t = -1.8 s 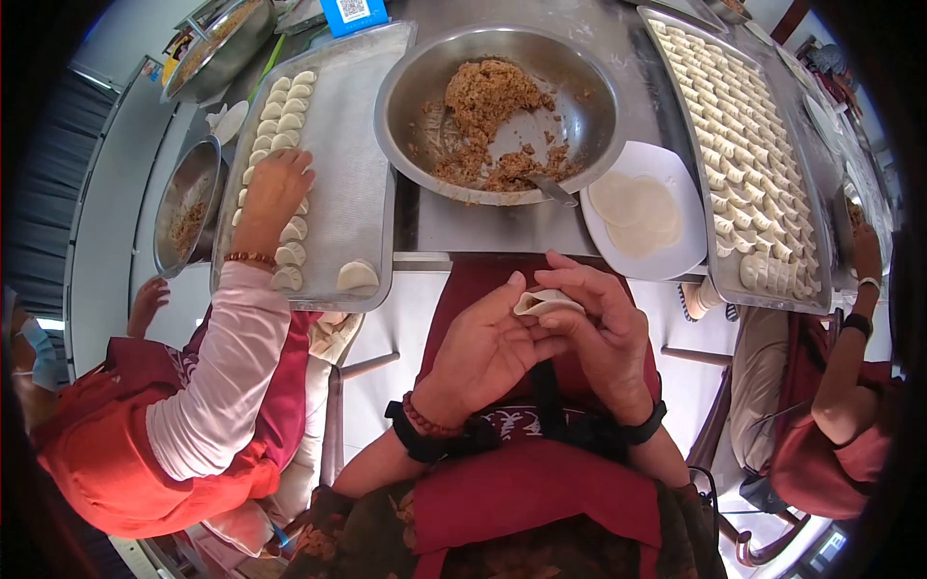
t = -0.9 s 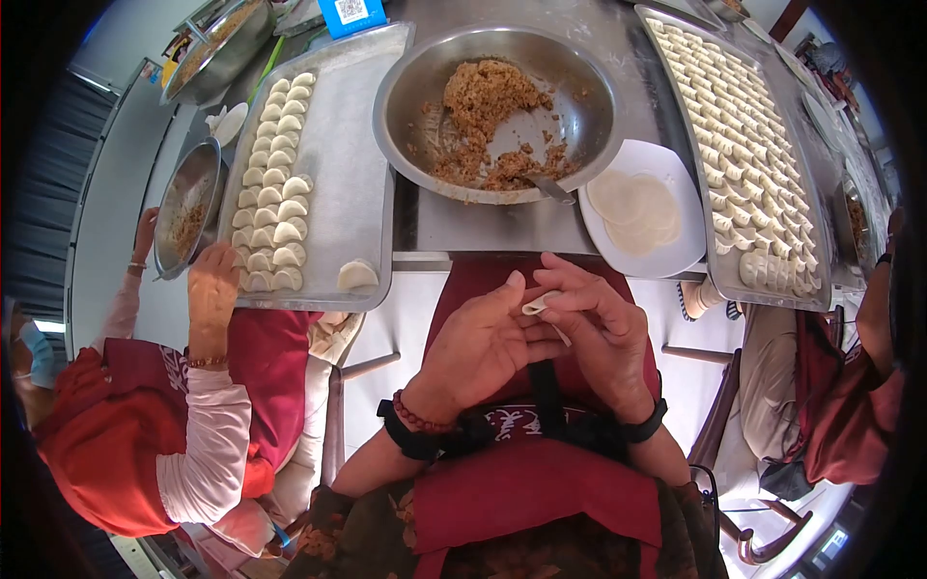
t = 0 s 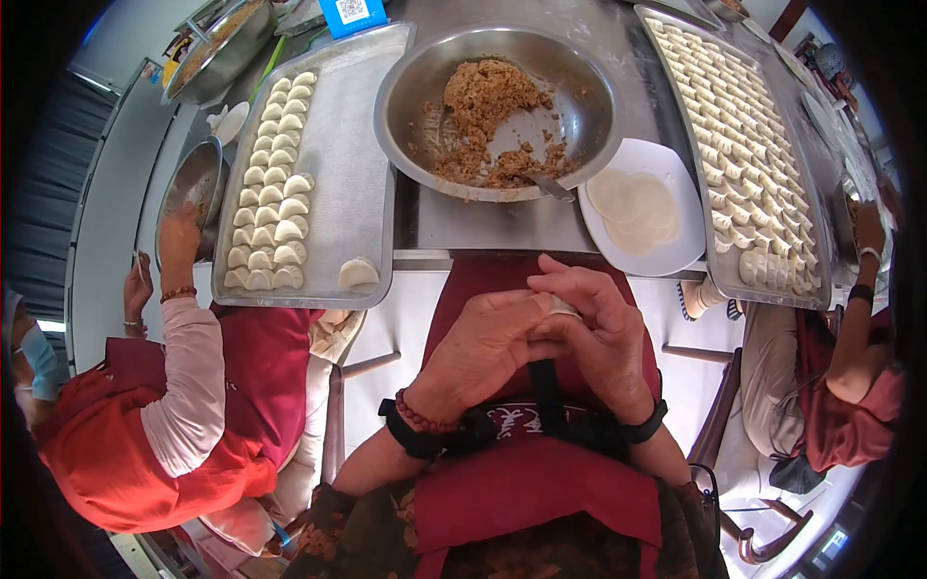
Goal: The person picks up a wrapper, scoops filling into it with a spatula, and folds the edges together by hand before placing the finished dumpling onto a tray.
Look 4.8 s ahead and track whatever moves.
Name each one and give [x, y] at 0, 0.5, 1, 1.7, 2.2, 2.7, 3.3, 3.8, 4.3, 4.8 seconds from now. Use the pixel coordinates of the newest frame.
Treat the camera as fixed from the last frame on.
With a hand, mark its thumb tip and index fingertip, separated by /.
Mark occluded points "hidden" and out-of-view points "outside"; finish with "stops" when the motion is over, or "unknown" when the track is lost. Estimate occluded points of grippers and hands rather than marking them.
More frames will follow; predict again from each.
folded crescent dumpling: [559, 305] [552, 308] [544, 316] [545, 316] [543, 311] [545, 312] [556, 303] [550, 298] [550, 291] [594, 289]
left hand: [533, 292]/[564, 297] [501, 261]/[563, 277] [499, 264]/[566, 284] [499, 260]/[571, 283] [494, 264]/[561, 275] [524, 287]/[558, 280] [522, 278]/[557, 269] [511, 268]/[558, 260] [500, 260]/[557, 252] [522, 251]/[593, 253]
right hand: [548, 318]/[548, 281] [544, 321]/[538, 298] [538, 327]/[532, 306] [548, 321]/[539, 303] [546, 322]/[541, 300] [547, 326]/[540, 295] [545, 327]/[554, 267] [548, 316]/[563, 250] [552, 314]/[565, 254] [582, 317]/[604, 264]

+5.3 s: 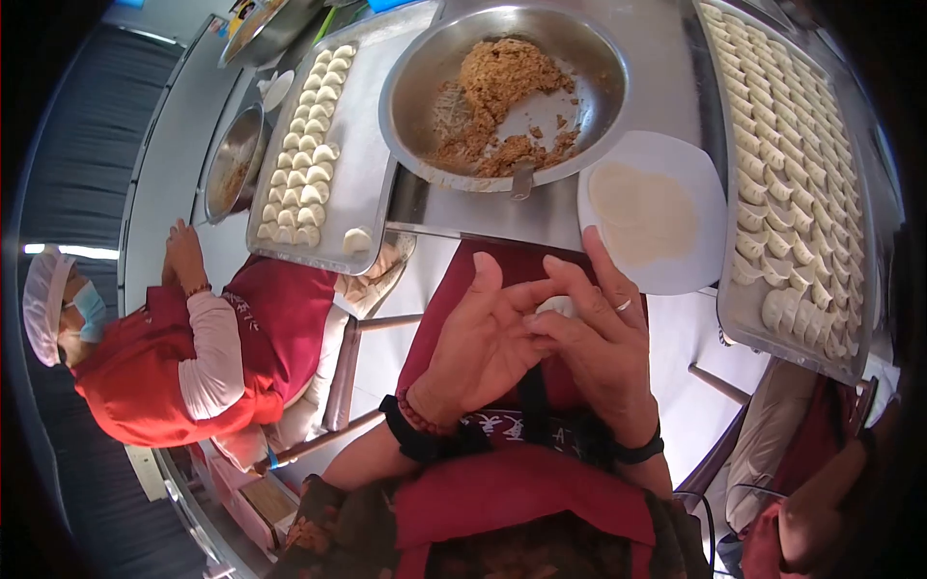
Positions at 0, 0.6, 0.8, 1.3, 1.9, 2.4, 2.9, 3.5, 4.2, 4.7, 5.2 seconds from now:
folded crescent dumpling: [555, 308] [515, 314] [492, 310] [402, 277] [357, 219] [358, 218] stops
round dumpling wrapper: [659, 213] [659, 213] [659, 213] [659, 213] [659, 213] [659, 213] [659, 213] [660, 207] [640, 208] [486, 269] [467, 261]
left hand: [476, 258]/[574, 282] [444, 266]/[529, 288] [429, 258]/[508, 280] [374, 256]/[425, 265] [391, 278]/[416, 273] [396, 273]/[426, 270] [412, 264]/[444, 269] [479, 251]/[527, 275] [484, 253]/[535, 277] [452, 253]/[497, 246] [434, 247]/[469, 235]
right hand: [548, 330]/[545, 320] [513, 336]/[507, 323] [495, 324]/[481, 312] [396, 267]/[384, 260] [346, 211]/[349, 213] [355, 213]/[352, 211] [416, 282]/[396, 261] [605, 217]/[612, 209] [677, 207]/[659, 202] [566, 247]/[570, 226] [528, 199]/[529, 164]

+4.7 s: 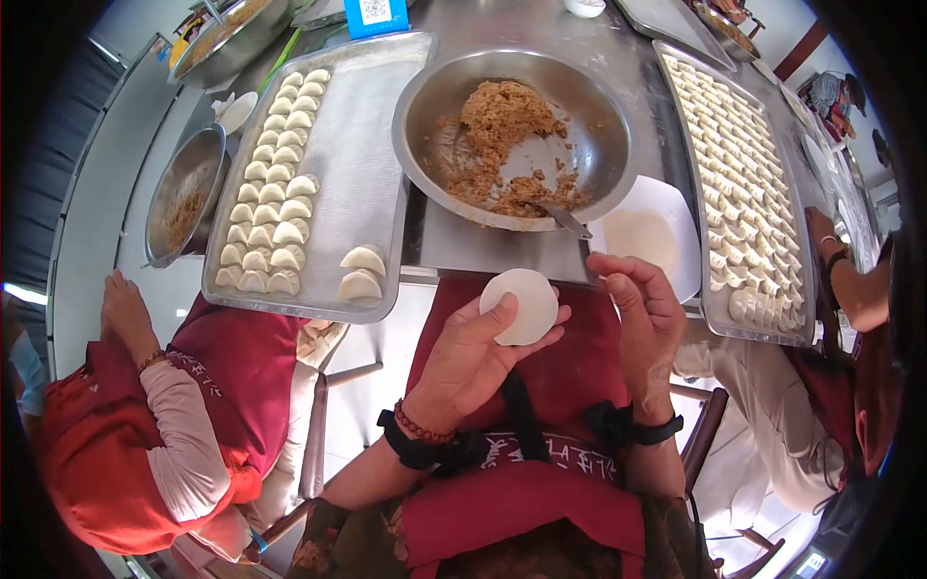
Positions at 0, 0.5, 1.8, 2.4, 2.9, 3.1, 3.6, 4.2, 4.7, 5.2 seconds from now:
round dumpling wrapper: [519, 307] [498, 299] [471, 247] [459, 248] [452, 247] [456, 249] [450, 255] [445, 262] [454, 233] [449, 230]
flat metal spatula: [563, 219] [563, 218] [549, 209] [502, 260] [519, 272] [522, 267] [495, 279] [477, 269] [553, 209] [525, 240]
left hand: [510, 292]/[537, 283] [490, 287]/[511, 274] [421, 215]/[476, 206] [405, 220]/[470, 208] [400, 219]/[459, 208] [402, 221]/[461, 208] [400, 227]/[457, 217] [389, 234]/[453, 227] [402, 203]/[462, 197] [391, 200]/[458, 190]
right hand: [611, 279]/[610, 261] [574, 239]/[579, 207] [579, 202]/[568, 197] [524, 321]/[525, 305] [551, 341]/[558, 317] [551, 329]/[555, 308] [527, 353]/[536, 328] [523, 326]/[527, 306] [582, 242]/[571, 238] [579, 295]/[579, 283]

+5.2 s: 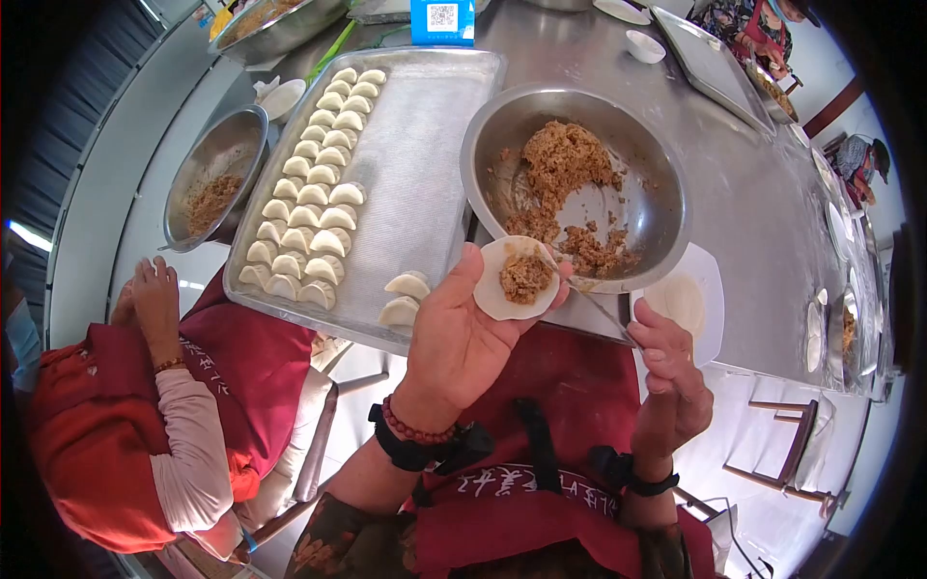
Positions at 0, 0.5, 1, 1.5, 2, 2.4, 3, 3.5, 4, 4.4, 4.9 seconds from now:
round dumpling wrapper: [516, 278] [509, 285] [495, 293] [483, 319] [492, 336] [497, 340] [502, 343] [510, 351] [501, 328] [504, 328] [510, 333]
flat metal spatula: [600, 308] [536, 331] [543, 330] [516, 363] [551, 352] [585, 328] [593, 334] [591, 318] [546, 350] [544, 354] [630, 286]
left hand: [466, 241]/[532, 239] [455, 252]/[523, 247] [438, 261]/[513, 253] [420, 284]/[498, 287] [440, 294]/[505, 303] [441, 295]/[515, 306] [446, 297]/[518, 310] [452, 297]/[533, 319] [436, 289]/[518, 294] [439, 289]/[521, 297] [446, 292]/[526, 305]
right hand: [642, 370]/[643, 358] [550, 411]/[562, 391] [559, 417]/[575, 394] [548, 434]/[553, 422] [631, 349]/[613, 340] [646, 313]/[626, 308] [656, 312]/[636, 305] [648, 298]/[628, 295] [574, 422]/[583, 404] [558, 424]/[567, 410] [648, 316]/[653, 303]

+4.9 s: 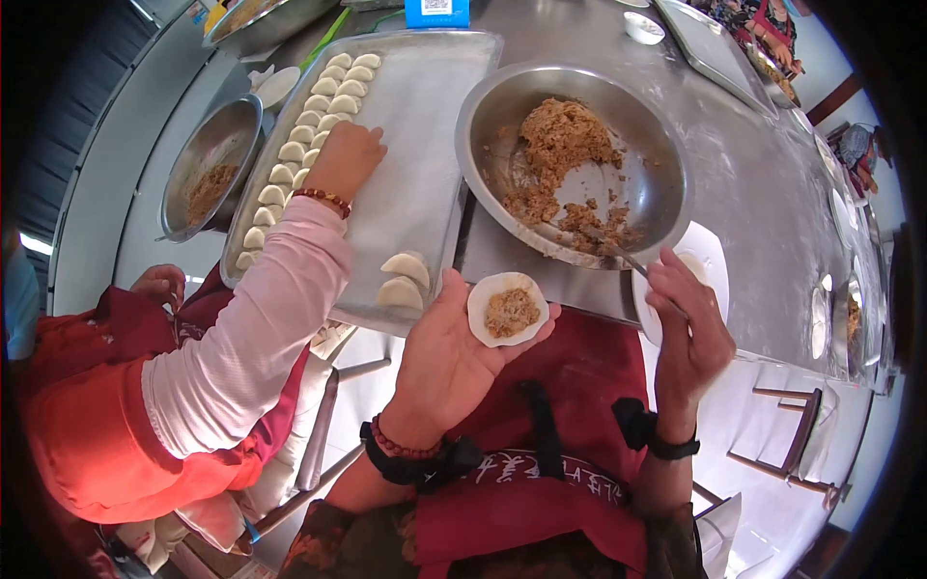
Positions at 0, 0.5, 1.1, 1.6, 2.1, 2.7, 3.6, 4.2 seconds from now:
round dumpling wrapper: [508, 310] [539, 327] [563, 356] [571, 367] [571, 356] [575, 354] [578, 363] [572, 370]
left hand: [442, 268]/[524, 281] [476, 282]/[557, 298] [506, 306]/[578, 319] [593, 387]/[591, 345] [574, 366]/[583, 333] [564, 372]/[575, 329] [588, 375]/[596, 334] [587, 377]/[587, 325]
right hand: [650, 292]/[654, 278] [632, 289]/[648, 264] [578, 385]/[588, 375] [591, 367]/[599, 356] [588, 359]/[605, 327] [594, 366]/[585, 332] [609, 369]/[611, 349] [600, 373]/[600, 346]

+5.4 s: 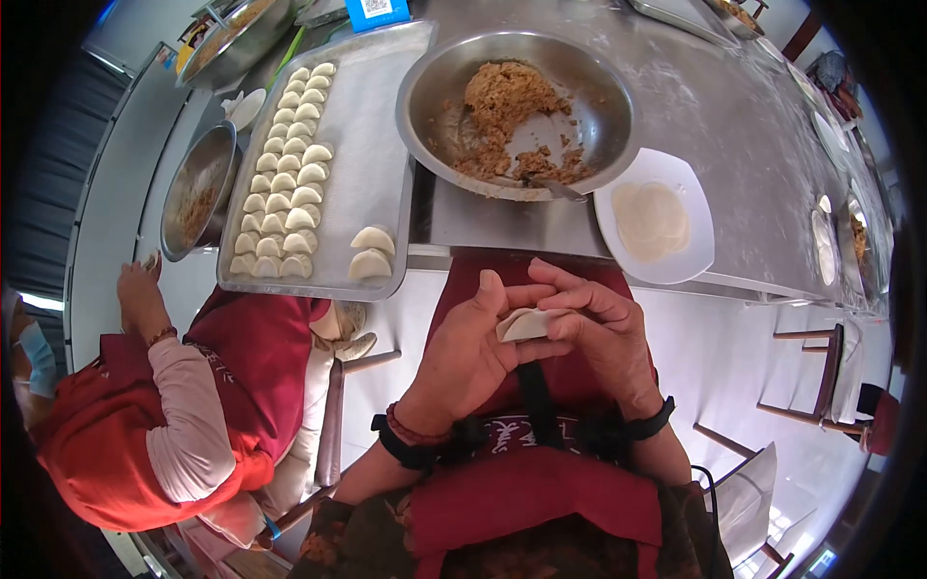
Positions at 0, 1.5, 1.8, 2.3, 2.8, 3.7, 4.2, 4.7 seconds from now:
round dumpling wrapper: [529, 324] [521, 322] [522, 324] [531, 322] [536, 312] [538, 316] [546, 319] [546, 314]
left hand: [476, 272]/[552, 292] [490, 280]/[556, 293] [505, 285]/[555, 292] [512, 283]/[558, 301] [496, 279]/[548, 288] [515, 290]/[555, 299] [502, 280]/[554, 290] [503, 280]/[551, 289]
right hand: [548, 324]/[542, 305] [538, 334]/[537, 313] [536, 334]/[537, 314] [529, 330]/[534, 304] [536, 325]/[539, 301] [533, 326]/[541, 290] [545, 315]/[542, 295] [545, 313]/[546, 289]

